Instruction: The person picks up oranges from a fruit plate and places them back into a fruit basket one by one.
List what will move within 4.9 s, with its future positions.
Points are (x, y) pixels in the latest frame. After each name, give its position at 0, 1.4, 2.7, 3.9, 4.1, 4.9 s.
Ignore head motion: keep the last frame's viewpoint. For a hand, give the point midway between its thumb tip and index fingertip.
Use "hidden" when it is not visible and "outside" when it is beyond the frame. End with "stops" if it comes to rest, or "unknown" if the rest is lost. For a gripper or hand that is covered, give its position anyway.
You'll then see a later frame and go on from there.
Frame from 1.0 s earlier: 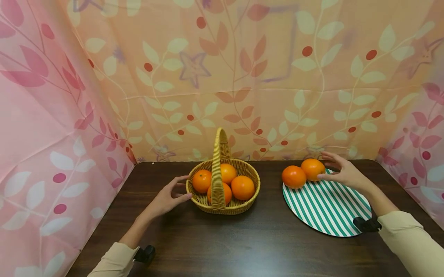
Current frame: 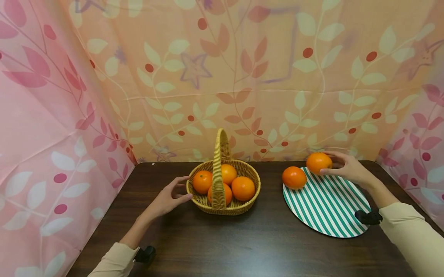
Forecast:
light orange fruit: (319, 164) (276, 146) (241, 162) stops
right hand: (322, 162) (278, 144) (243, 161) (286, 155) (294, 156) (300, 170)

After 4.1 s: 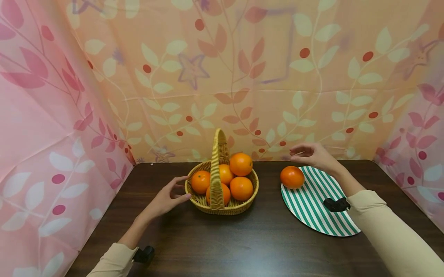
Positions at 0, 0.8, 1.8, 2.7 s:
dark orange fruit: (292, 178) (292, 178) (293, 173) (284, 166)
right hand: (292, 156) (298, 169) (296, 171) (287, 165)

